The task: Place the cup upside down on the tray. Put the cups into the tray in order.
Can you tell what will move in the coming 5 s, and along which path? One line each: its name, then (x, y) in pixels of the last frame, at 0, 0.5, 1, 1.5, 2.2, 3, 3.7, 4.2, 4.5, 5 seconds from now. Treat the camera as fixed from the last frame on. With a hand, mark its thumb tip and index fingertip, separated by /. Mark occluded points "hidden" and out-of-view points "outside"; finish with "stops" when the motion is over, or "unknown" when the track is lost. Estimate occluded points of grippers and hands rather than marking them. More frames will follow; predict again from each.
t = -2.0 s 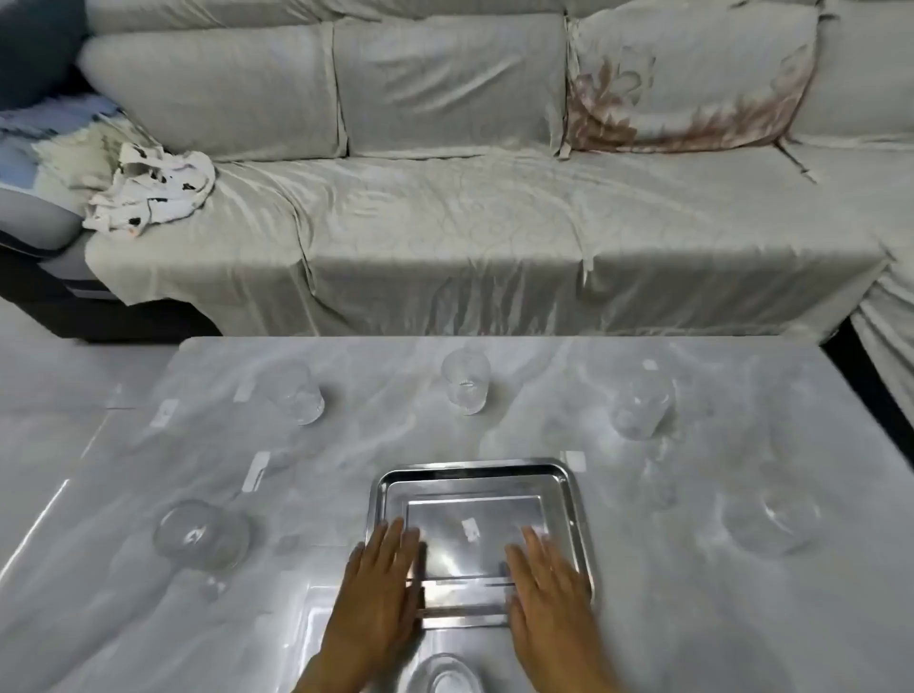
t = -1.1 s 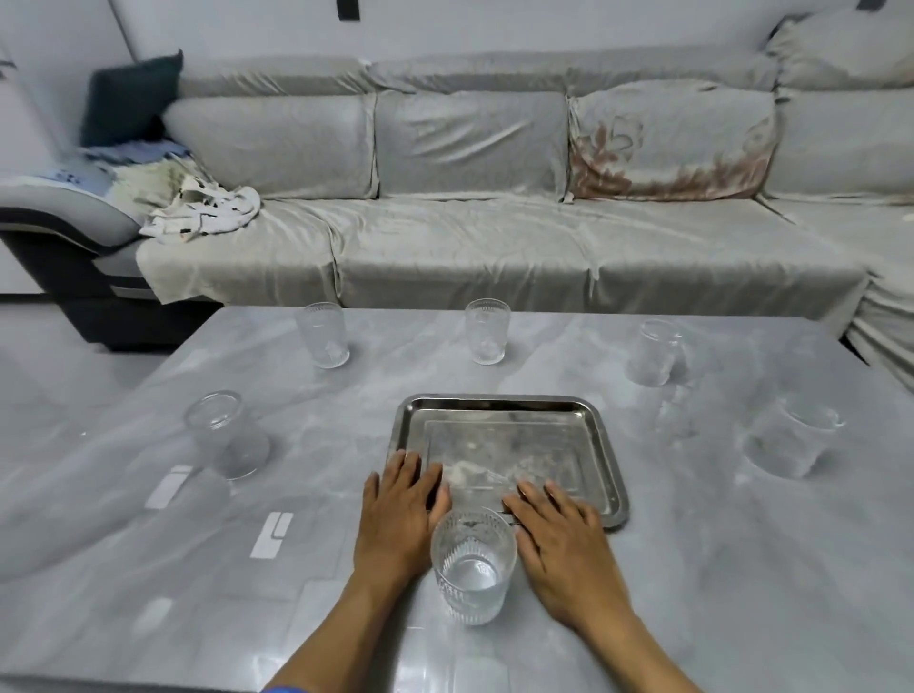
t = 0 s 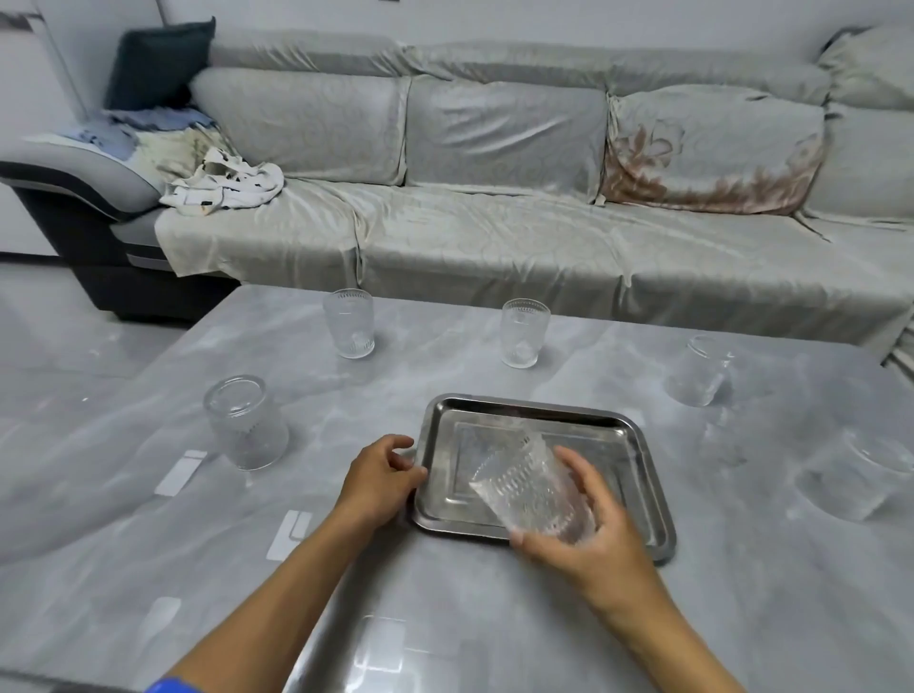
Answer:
clear ribbed glass cup: (533, 492) (463, 415) (468, 408) stops
clear ribbed glass cup: (247, 421) (247, 421) (247, 421) (248, 394) (557, 409) (526, 413) stops
clear ribbed glass cup: (857, 476) (857, 476) (857, 476) (857, 476) (857, 476) (857, 476) (857, 476) (862, 472) (771, 447) (587, 421)
left hand: (422, 470)/(413, 445) (426, 475)/(419, 452) (335, 397)/(315, 363) (264, 371)/(262, 379) (501, 417)/(489, 378) (473, 453)/(477, 402) (520, 538)/(527, 532) (520, 541)/(530, 530) (514, 494)/(511, 488) (519, 506)/(534, 474)
right hand: (508, 561)/(542, 462) (440, 417)/(463, 372) (443, 432)/(494, 372) (463, 494)/(470, 462) (523, 422)/(574, 383) (500, 442)/(551, 387) (566, 514)/(566, 497) (825, 460)/(893, 470) (743, 428)/(781, 432) (567, 427)/(604, 398)

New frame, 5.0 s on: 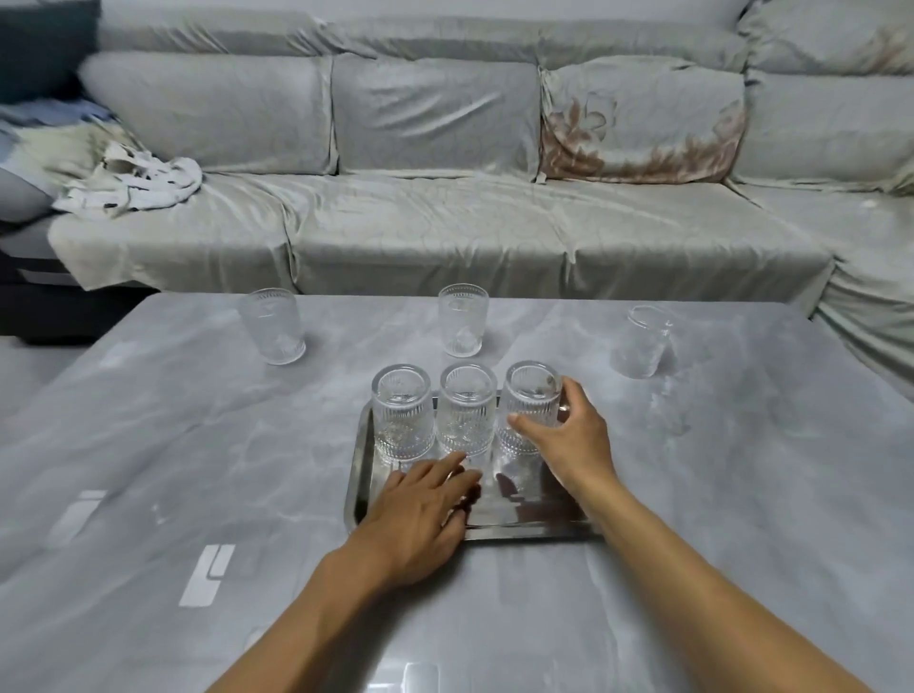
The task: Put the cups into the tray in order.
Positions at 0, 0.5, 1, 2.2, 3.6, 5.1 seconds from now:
clear ribbed glass cup: (641, 342) (641, 342) (641, 342) (637, 341) (387, 475) (398, 470)
clear ribbed glass cup: (463, 319) (463, 319) (463, 319) (463, 319) (463, 319) (425, 370)
left hand: (463, 506)/(478, 470) (451, 511)/(468, 482) (480, 542)/(480, 532) (484, 548)/(479, 526) (344, 468)/(348, 459) (453, 401)/(386, 328)
right hand: (508, 416)/(545, 381) (505, 433)/(549, 392) (584, 415)/(626, 373) (621, 338)/(659, 307) (362, 458)/(389, 423) (457, 425)/(488, 353)

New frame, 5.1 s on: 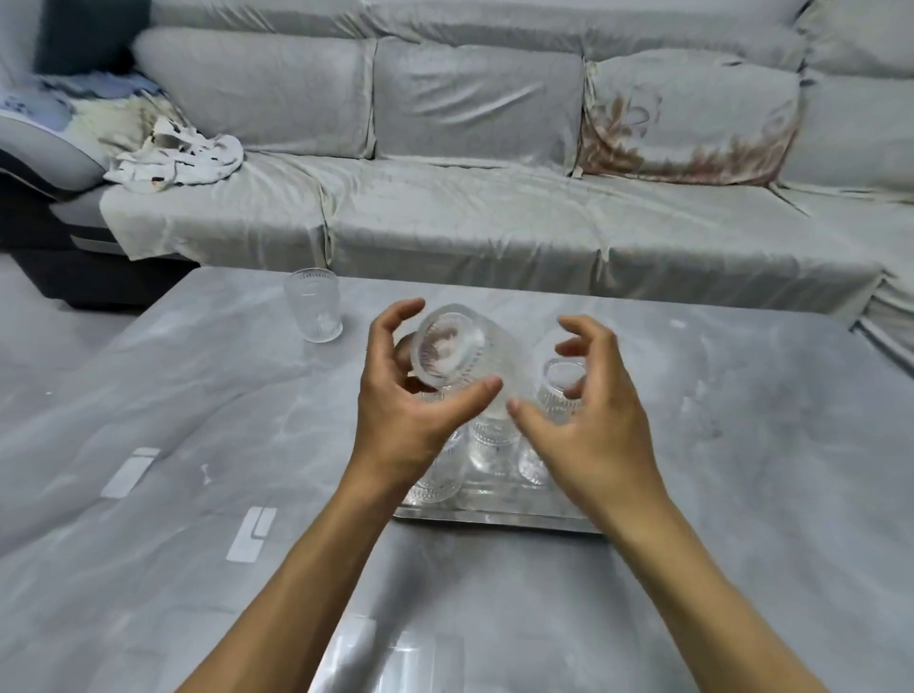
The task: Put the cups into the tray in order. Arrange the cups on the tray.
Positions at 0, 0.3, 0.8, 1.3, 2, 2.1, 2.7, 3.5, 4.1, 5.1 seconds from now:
clear ribbed glass cup: (468, 357) (525, 413) (508, 453) stops
clear ribbed glass cup: (314, 304) (314, 304) (314, 304) (314, 304) (328, 308) (340, 289) (613, 398) (577, 457) stops
left hand: (502, 388)/(440, 313) (523, 406)/(491, 336) (443, 401)/(446, 393) (420, 374)/(421, 374) (318, 315)/(321, 309) (334, 301)/(333, 299) (575, 439)/(577, 411) (462, 446)/(454, 402) (452, 478)/(430, 413) (509, 443)/(508, 381)
right hand: (502, 412)/(537, 344) (497, 448)/(550, 393) (481, 475)/(525, 432) (468, 448)/(525, 388) (418, 478)/(449, 404) (430, 455)/(462, 390) (639, 394)/(600, 391) (543, 467)/(598, 410) (543, 480)/(600, 417) (525, 449)/(530, 372)

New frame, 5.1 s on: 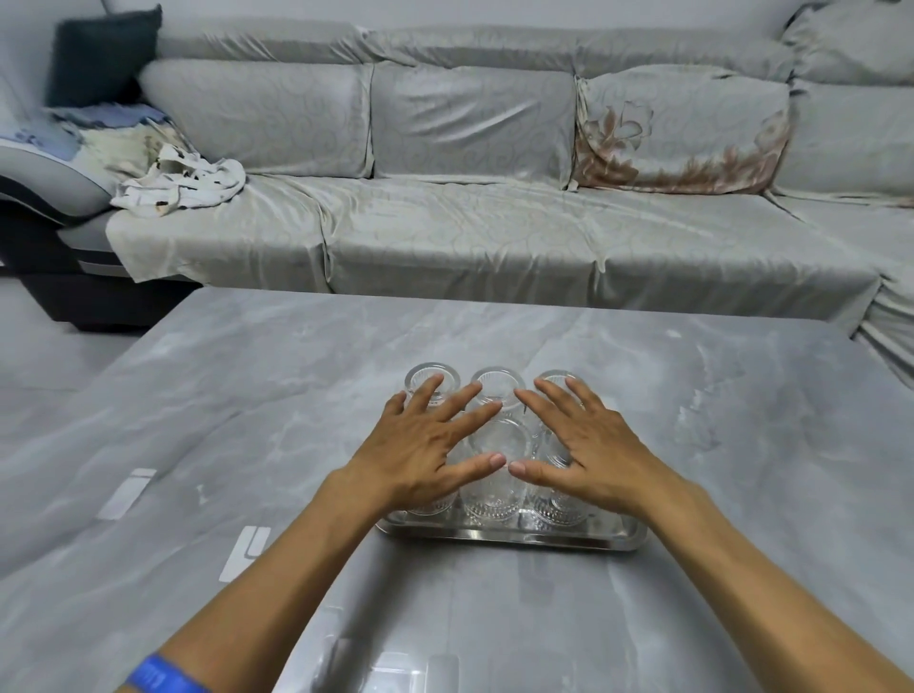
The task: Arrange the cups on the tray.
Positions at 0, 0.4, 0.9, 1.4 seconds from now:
left hand: (498, 457)/(498, 394) (476, 444)/(468, 373) (403, 512)/(394, 412) (392, 502)/(402, 410)
right hand: (515, 463)/(520, 386) (567, 406)/(564, 366) (583, 517)/(579, 415) (584, 507)/(574, 414)

